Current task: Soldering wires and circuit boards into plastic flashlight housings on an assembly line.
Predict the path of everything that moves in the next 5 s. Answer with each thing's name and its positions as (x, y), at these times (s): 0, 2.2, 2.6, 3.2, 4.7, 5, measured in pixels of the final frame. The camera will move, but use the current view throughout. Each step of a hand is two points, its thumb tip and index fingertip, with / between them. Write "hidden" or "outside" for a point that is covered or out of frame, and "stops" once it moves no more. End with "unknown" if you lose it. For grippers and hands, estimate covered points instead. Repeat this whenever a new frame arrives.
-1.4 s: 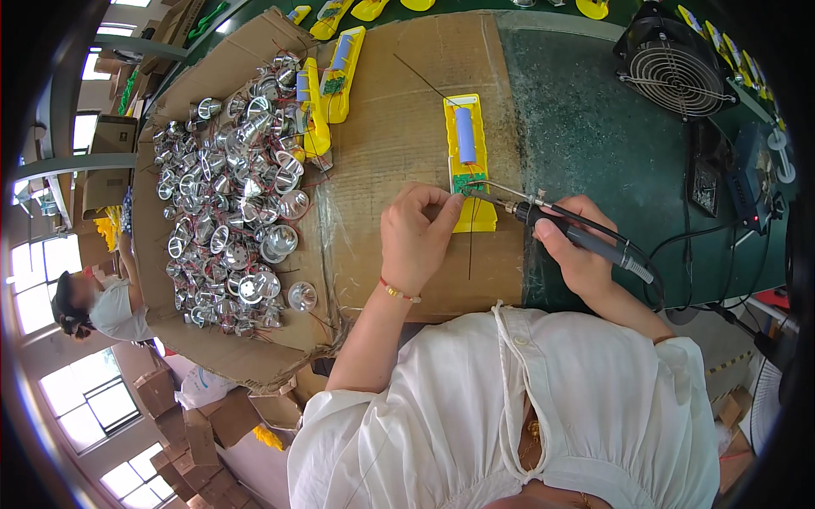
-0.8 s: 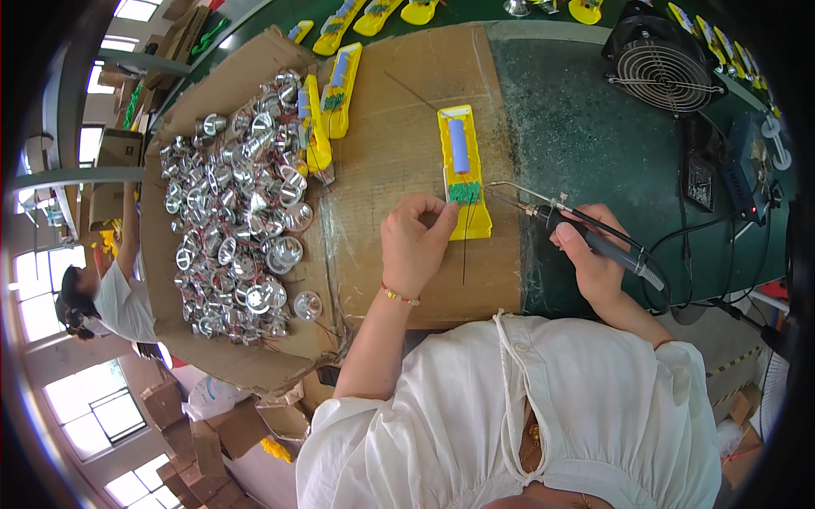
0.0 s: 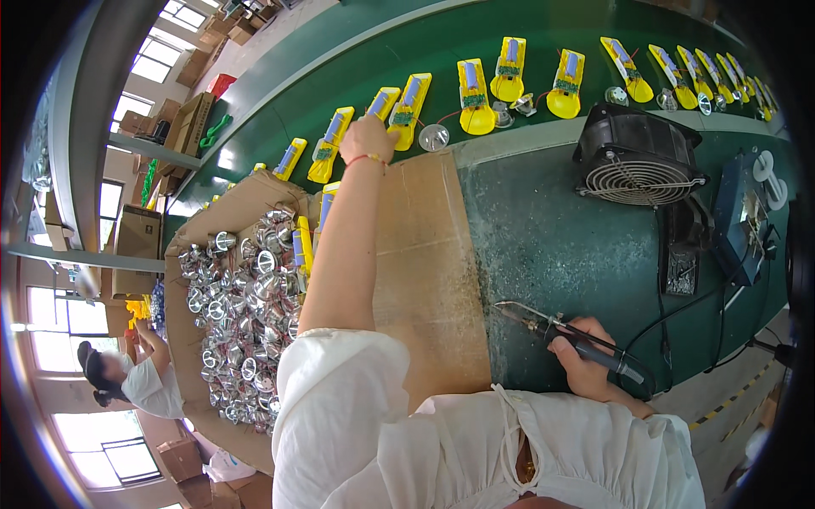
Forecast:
soldering iron with solder feeder: (583, 347) (534, 367) (540, 363) (549, 371) (583, 350) (584, 349)
yellow flashlight housing with battery: (378, 112) (443, 305) (443, 305) (443, 305) (432, 320) (475, 130)
yellow flashlight housing with battery: (409, 111) (409, 111) (409, 111) (409, 111) (409, 111) (424, 100)
silver reflector with wires: hidden hidden hidden (426, 378) (427, 392) (464, 154)
left hand: (390, 128)/(375, 131) (432, 339)/(431, 340) (433, 339)/(431, 341) (420, 345)/(416, 332) (433, 334)/(430, 334) (437, 140)/(424, 139)
right hand: (552, 340)/(562, 331) (501, 360)/(511, 350) (504, 354)/(514, 343) (515, 362)/(524, 352) (559, 339)/(565, 331) (552, 339)/(562, 331)

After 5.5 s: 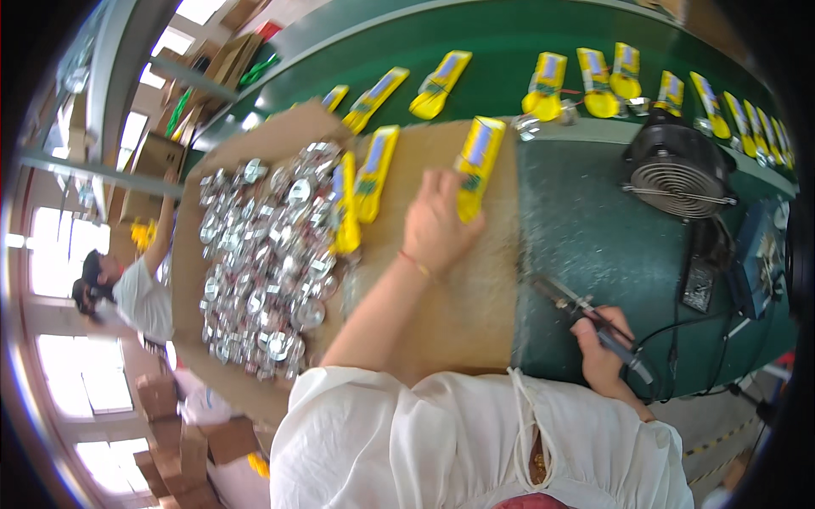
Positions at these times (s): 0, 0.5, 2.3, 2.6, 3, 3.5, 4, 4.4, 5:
soldering iron with solder feeder: (601, 332) (611, 330) (557, 341) (568, 345) (570, 352) (565, 351) (556, 357) (563, 355) (566, 360)
yellow flashlight housing with battery: (476, 165) (479, 268) stops
left hand: (478, 210)/(463, 177) (300, 238)/(298, 221) (458, 292)/(451, 294) (459, 291)/(452, 295) (460, 296)/(454, 297) stops
right hand: (578, 321)/(586, 315) (592, 313)/(595, 306) (525, 324)/(535, 317) (538, 328)/(547, 321) (538, 334)/(547, 328) (532, 334)/(541, 326) (524, 338)/(534, 332) (529, 336)/(539, 328) (535, 341)/(545, 333)

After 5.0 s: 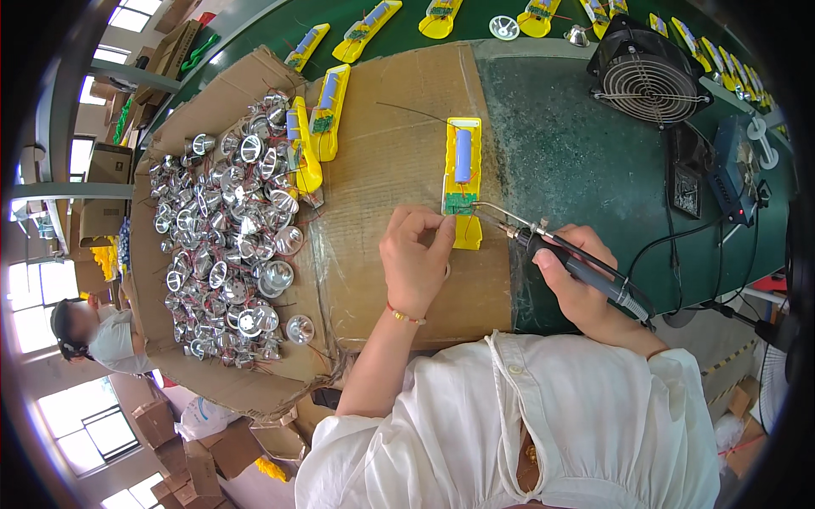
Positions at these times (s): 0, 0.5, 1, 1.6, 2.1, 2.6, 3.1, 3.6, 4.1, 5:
soldering iron with solder feeder: (577, 267) (572, 264) (584, 268) (577, 259) (574, 257) (584, 268) (594, 266) (634, 259) (625, 248) (612, 250)
yellow flashlight housing with battery: (462, 182) (462, 182) (462, 182) (462, 182) (462, 182) (462, 182) (462, 182) (457, 180) (453, 161) outside
silver reflector with wires: hidden hidden (436, 267) hidden hidden hidden hidden hidden (433, 258) (526, 24)
left hand: (448, 220)/(443, 221) (452, 224)/(445, 219) (423, 235)/(406, 223) (454, 220)/(447, 217) (458, 222)/(450, 220) (455, 223)/(447, 220) (461, 223)/(451, 220) (461, 220)/(429, 221) (446, 203)/(416, 207) (459, 31)/(452, 34)
right hand: (539, 250)/(547, 241) (532, 252)/(542, 241) (546, 251)/(555, 239) (541, 244)/(549, 235) (532, 243)/(542, 235) (546, 252)/(554, 240) (555, 249)/(564, 236) (608, 237)/(617, 226) (603, 235)/(609, 226) (585, 239)/(594, 233)

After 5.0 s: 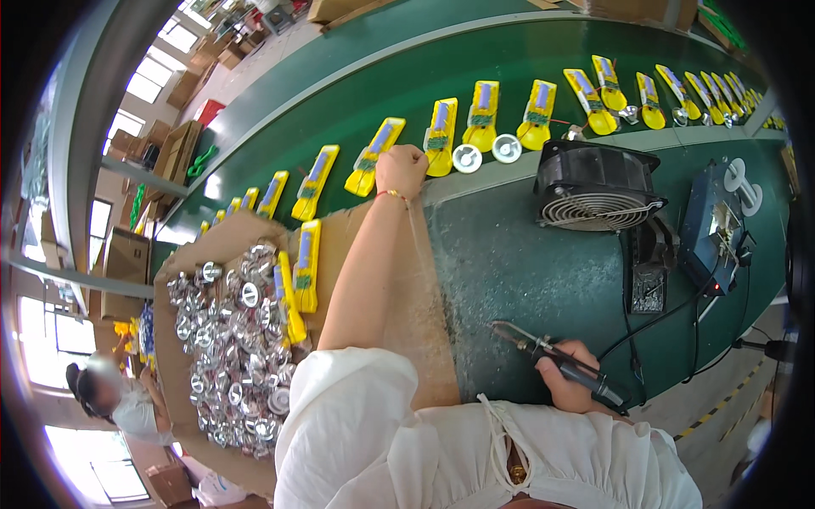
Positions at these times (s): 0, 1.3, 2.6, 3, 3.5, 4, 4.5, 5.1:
soldering iron with solder feeder: (568, 365) (571, 374) (504, 394) (516, 395) (522, 397) (525, 400) (529, 400) (514, 403)
silver reflector with wires: hidden hidden hidden hidden (338, 385) (305, 384) stops
left hand: (424, 156)/(420, 159) (252, 299)/(250, 294) (402, 364)/(399, 367) (404, 363)/(401, 368) (355, 383)/(323, 349) (400, 350)/(390, 353) (397, 375)/(393, 361) (406, 368)/(405, 363)
right hand: (540, 359)/(551, 351) (546, 361)/(552, 353) (472, 385)/(481, 376) (481, 383)/(491, 374) (491, 384)/(498, 375) (494, 391)/(504, 379) (497, 390)/(506, 379) (482, 396)/(492, 386)

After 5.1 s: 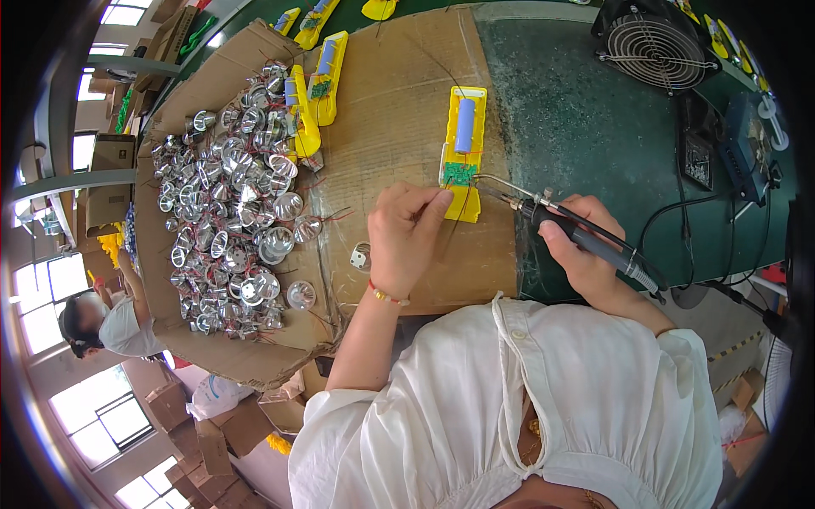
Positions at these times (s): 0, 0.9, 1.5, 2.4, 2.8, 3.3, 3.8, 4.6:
soldering iron with solder feeder: (583, 237) (592, 234) (611, 237) (615, 229) (618, 230) (628, 206) (624, 223) (582, 216)
yellow flashlight housing with battery: (462, 153) (462, 153) (462, 148) outside outside outside outside hidden
yellow flashlight housing with battery: outside outside outside outside outside (471, 144) stops
silver reflector with wires: (419, 216) (426, 207) hidden hidden (550, 4) stops
silver reflector with wires: (363, 257) (363, 257) (363, 257) (363, 257) (363, 257) (363, 257) (372, 235) hidden
left hand: (442, 196)/(440, 192) (450, 194)/(448, 193) (464, 186)/(434, 198) (548, 6)/(506, 3) (490, 6)/outside (365, 196)/(331, 181) (396, 220)/(391, 217) (448, 187)/(443, 186)
right hand: (545, 225)/(555, 214) (557, 216)/(565, 205) (580, 219)/(588, 211) (585, 209)/(592, 204) (585, 211)/(593, 203) (608, 188)/(611, 183) (599, 205)/(604, 197) (544, 202)/(553, 194)

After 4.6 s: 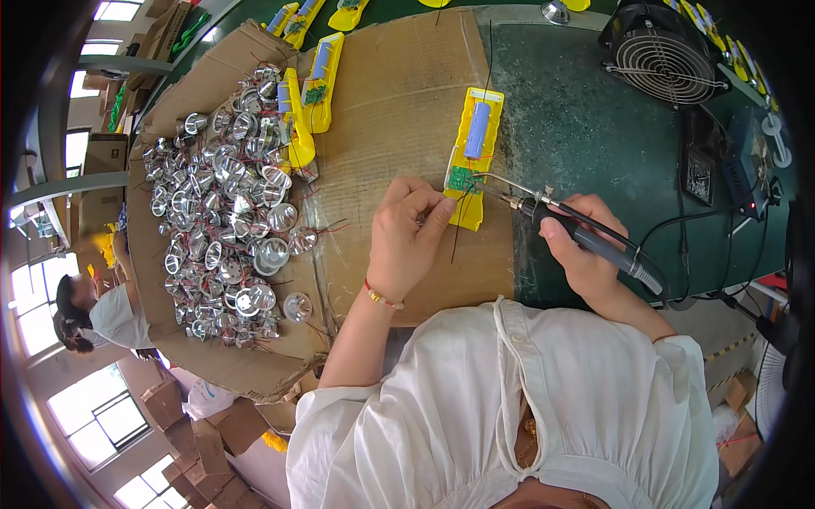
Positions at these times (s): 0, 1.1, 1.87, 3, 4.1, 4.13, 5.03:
soldering iron with solder feeder: (585, 237) (592, 240) (587, 238) (621, 234) (612, 241) (609, 239) (626, 222)
yellow flashlight housing with battery: (472, 158) (472, 158) (472, 158) (475, 146) outside outside outside
silver reflector with wires: hidden (420, 211) hidden hidden (564, 12) (541, 0) (541, 0)
right hand: (546, 221)/(556, 212) (553, 221)/(563, 212) (548, 217)/(556, 209) (596, 216)/(598, 210) (579, 222)/(585, 217) (577, 223)/(584, 218) (605, 204)/(606, 197)

